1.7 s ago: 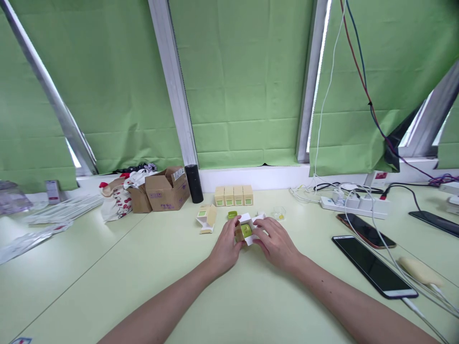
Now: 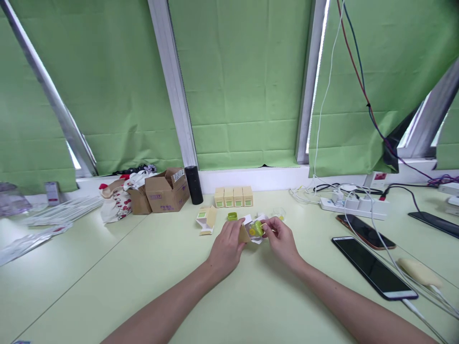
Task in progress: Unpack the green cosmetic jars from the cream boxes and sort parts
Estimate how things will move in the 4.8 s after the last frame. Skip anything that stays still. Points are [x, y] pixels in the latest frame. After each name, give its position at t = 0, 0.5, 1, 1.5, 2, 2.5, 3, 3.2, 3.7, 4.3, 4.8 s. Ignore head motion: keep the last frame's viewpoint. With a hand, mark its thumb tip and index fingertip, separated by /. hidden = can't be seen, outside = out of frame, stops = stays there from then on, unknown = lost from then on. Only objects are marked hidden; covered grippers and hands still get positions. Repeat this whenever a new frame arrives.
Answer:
cream box with green label: [246, 232] [237, 218] [234, 220] [235, 218] [238, 221] [247, 226] [253, 223] [252, 224] stops
green jar lid: [258, 228] [265, 226] [260, 234] [259, 237] [261, 235] [260, 239] stops
clear outer jar: [252, 231] [261, 232] [260, 243] [258, 245] [258, 243] [260, 247] stops
left hand: [242, 242]/[247, 220] [235, 231]/[230, 208] [232, 220]/[224, 210] [230, 219]/[232, 215] [238, 224]/[240, 217] [238, 222]/[240, 217] [251, 234]/[248, 220] [250, 234]/[247, 221] [250, 234]/[245, 222] [250, 240]/[246, 221] [250, 235]/[246, 221]
right hand: [264, 224]/[264, 229] [268, 219]/[268, 224] [263, 229]/[261, 233] [262, 231]/[258, 228] [254, 233]/[252, 226] [254, 231]/[254, 225] [260, 225]/[257, 222] [258, 227]/[256, 223] [256, 231]/[255, 225] [258, 227]/[256, 226] [259, 227]/[257, 226]

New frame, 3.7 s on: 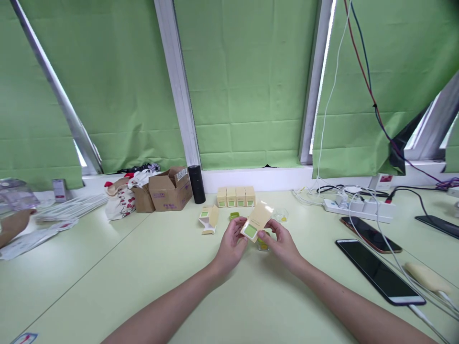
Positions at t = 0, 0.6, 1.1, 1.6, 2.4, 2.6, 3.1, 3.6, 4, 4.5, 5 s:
cream box with green label: [255, 224] [253, 227] [254, 226] [255, 227] [254, 229] [254, 227] [252, 225] [253, 227] [254, 227] [252, 222] [258, 243]
left hand: [253, 234]/[249, 222] [253, 240]/[249, 221] [253, 235]/[249, 221] [244, 234]/[250, 221] [256, 247]/[249, 221] [253, 235]/[249, 223] [248, 228]/[246, 222] [248, 231]/[252, 225] [248, 231]/[253, 227] [245, 230]/[242, 227] [239, 238]/[248, 241]
right hand: [259, 231]/[258, 226] [261, 227]/[259, 227] [262, 227]/[260, 226] [264, 226]/[261, 226] [263, 226]/[261, 224] [261, 227]/[261, 224] [261, 228]/[260, 228] [263, 228]/[264, 234] [263, 228]/[264, 233] [263, 227]/[262, 226] [270, 225]/[268, 219]

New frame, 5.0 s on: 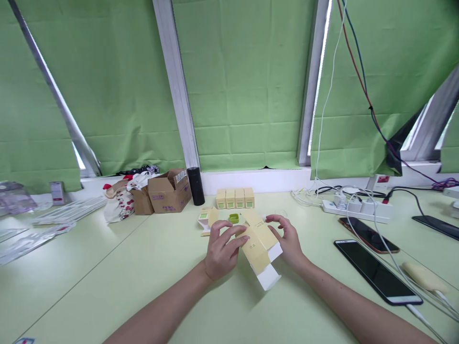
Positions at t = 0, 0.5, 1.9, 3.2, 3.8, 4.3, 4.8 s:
cream box with green label: [257, 245] [238, 211] [221, 215] [216, 215] [213, 220] stops
green jar lid: [263, 239] [263, 239] [263, 239] [263, 239] [263, 239] [262, 239] [251, 225]
clear outer jar: [263, 247] [263, 247] [263, 247] [263, 247] [263, 247] [263, 247] [256, 229]
left hand: [238, 239]/[247, 242] [228, 220]/[229, 216] [223, 224]/[221, 214] [218, 225]/[217, 215] [244, 238]/[248, 220] [259, 252]/[261, 234] [252, 229]/[248, 220]

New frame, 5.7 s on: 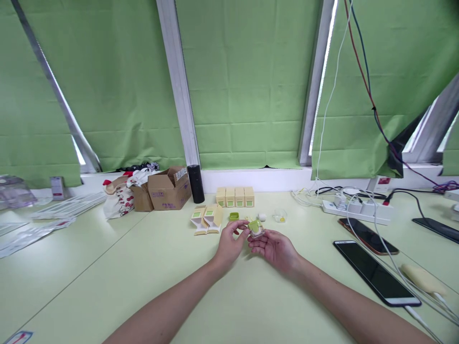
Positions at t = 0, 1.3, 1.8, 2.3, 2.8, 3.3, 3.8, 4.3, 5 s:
green jar lid: [254, 226] [254, 228] [254, 230] [252, 232] [237, 217] [238, 223] stops
clear outer jar: [256, 233] [259, 229] [259, 231] [258, 233] [259, 224] [294, 204] [290, 213] [284, 211] hidden
left hand: [247, 230]/[249, 223] [250, 227]/[249, 224] [248, 228]/[247, 230] [245, 229]/[247, 234] [234, 215]/[231, 219] [237, 217]/[232, 223] stops
right hand: [263, 231]/[255, 234] [257, 237]/[262, 219] [257, 241]/[258, 221] [256, 241]/[256, 222] [261, 232]/[262, 214] [296, 210]/[291, 199] [296, 219]/[286, 208] [286, 219]/[278, 210] [282, 210]/[274, 199]

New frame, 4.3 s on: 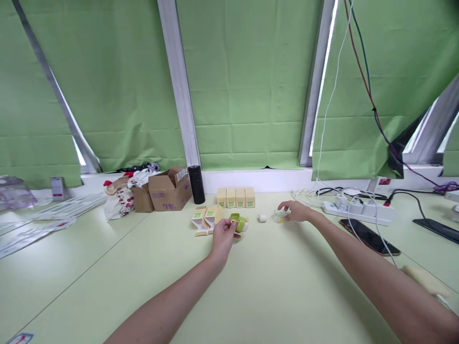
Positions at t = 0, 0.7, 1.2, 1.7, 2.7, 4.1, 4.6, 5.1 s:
green jar lid: [240, 225] [239, 225] [240, 226] [242, 226] [243, 226] [258, 226] [256, 230] [254, 232]
white inner cup: [245, 226] [246, 226] [247, 227] [247, 227] [248, 225] [266, 227] [261, 229] [259, 232]
left hand: [240, 219]/[235, 225] [239, 219]/[236, 225] [241, 220]/[237, 227] [241, 221]/[237, 227] [242, 226]/[240, 228] [243, 222]/[241, 228] [249, 227]/[247, 224] [255, 232]/[254, 225]
right hand: [287, 220]/[279, 211] [283, 211]/[275, 200] [267, 221]/[262, 213] [270, 219]/[266, 213] [261, 235]/[255, 222] [262, 223]/[263, 227] [259, 233]/[266, 226] [255, 240]/[262, 229]

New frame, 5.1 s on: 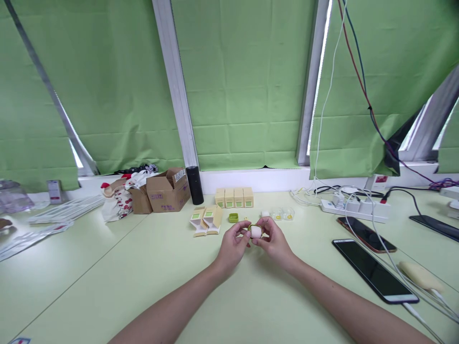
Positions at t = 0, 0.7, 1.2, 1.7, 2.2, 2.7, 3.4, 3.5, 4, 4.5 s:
green jar lid: [251, 231] [248, 229] [247, 230] [247, 229] [249, 230] [248, 226] [239, 222] stops
white inner cup: [256, 231] [254, 231] [253, 231] [253, 230] [256, 230] [259, 223] [262, 219] [262, 219] [271, 210] [255, 209]
left hand: [252, 231]/[252, 225] [251, 231]/[252, 224] [250, 234]/[253, 226] [249, 231]/[252, 226] [255, 237]/[252, 223] [252, 231]/[247, 220] [241, 224]/[236, 214] stops
right hand: [253, 239]/[259, 228] [257, 236]/[249, 224] [256, 235]/[249, 226] [255, 234]/[248, 226] [254, 233]/[253, 227] [261, 222]/[258, 220] [267, 217]/[261, 214] [267, 217]/[263, 214] [266, 212]/[268, 202] [259, 213]/[251, 205]

